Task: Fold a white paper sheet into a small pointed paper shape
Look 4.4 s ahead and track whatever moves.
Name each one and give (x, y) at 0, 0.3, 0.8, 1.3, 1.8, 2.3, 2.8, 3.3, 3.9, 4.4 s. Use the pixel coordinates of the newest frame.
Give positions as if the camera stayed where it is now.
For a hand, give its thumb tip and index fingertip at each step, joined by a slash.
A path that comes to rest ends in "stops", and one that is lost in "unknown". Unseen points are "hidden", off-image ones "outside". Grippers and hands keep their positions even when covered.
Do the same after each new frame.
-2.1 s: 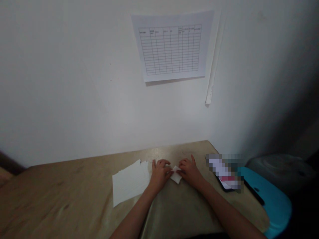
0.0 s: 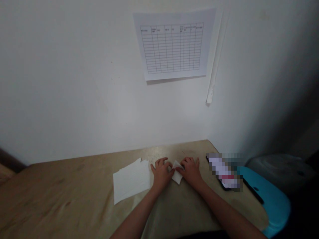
left hand: (173, 170)/(172, 168) (173, 170)/(172, 168) (171, 170)/(172, 166) (173, 170)/(172, 167) (172, 169)/(172, 167) (171, 170)/(172, 166) (172, 173)/(173, 168) (175, 179)/(172, 167) (176, 177)/(172, 166) (179, 184)/(173, 166)
right hand: (177, 167)/(180, 167) (178, 166)/(180, 167) (182, 168)/(181, 166) (179, 167)/(180, 167) (180, 167)/(180, 166) (181, 170)/(179, 168) (184, 174)/(178, 170) (181, 173)/(178, 170) (178, 175)/(178, 168) (178, 172)/(178, 168)

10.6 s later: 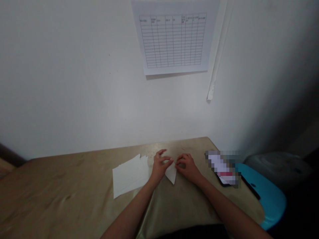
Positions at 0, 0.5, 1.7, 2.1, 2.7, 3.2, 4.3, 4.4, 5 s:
left hand: (172, 160)/(171, 159) (173, 161)/(173, 161) (173, 165)/(172, 165) (173, 164)/(171, 165) (172, 166)/(171, 164) (171, 168)/(170, 162) (170, 169)/(170, 168) (170, 168)/(170, 167) (170, 166)/(170, 164)
right hand: (176, 166)/(176, 166) (175, 164)/(175, 165) (178, 167)/(178, 166) (177, 176)/(176, 164) (177, 178)/(176, 165) (181, 162)/(180, 163) (181, 165)/(180, 166) stops

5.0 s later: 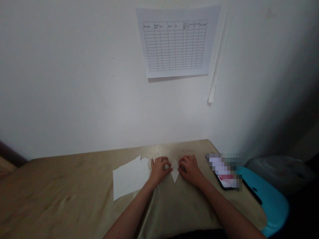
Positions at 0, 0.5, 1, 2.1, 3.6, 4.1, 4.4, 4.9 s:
small folded white paper: (175, 171) (175, 170) (175, 171) (175, 170) (173, 163) (174, 163) (174, 162) (172, 165)
left hand: (171, 169)/(171, 167) (171, 169)/(169, 163) (172, 170)/(168, 163) (171, 170)/(170, 165) (172, 170)/(175, 161) (174, 169)/(174, 160) (173, 169)/(174, 162) (164, 161)/(167, 157)
right hand: (180, 169)/(179, 167) (171, 171)/(177, 164) (172, 179)/(177, 164) (173, 183)/(177, 164) (181, 166)/(177, 168) (180, 166)/(177, 168) (181, 166)/(177, 168) (183, 168)/(178, 172)

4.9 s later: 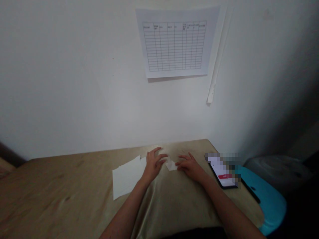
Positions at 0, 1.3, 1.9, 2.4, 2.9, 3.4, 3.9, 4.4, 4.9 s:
left hand: (164, 160)/(167, 157) (167, 165)/(170, 159) (174, 168)/(173, 158) unknown
right hand: (182, 168)/(177, 171) (182, 167)/(175, 166) (183, 169)/(175, 166) (185, 170)/(173, 166) (184, 171)/(173, 166) (183, 169)/(173, 166) (183, 170)/(173, 167) (180, 169)/(177, 169) (179, 170)/(177, 169)

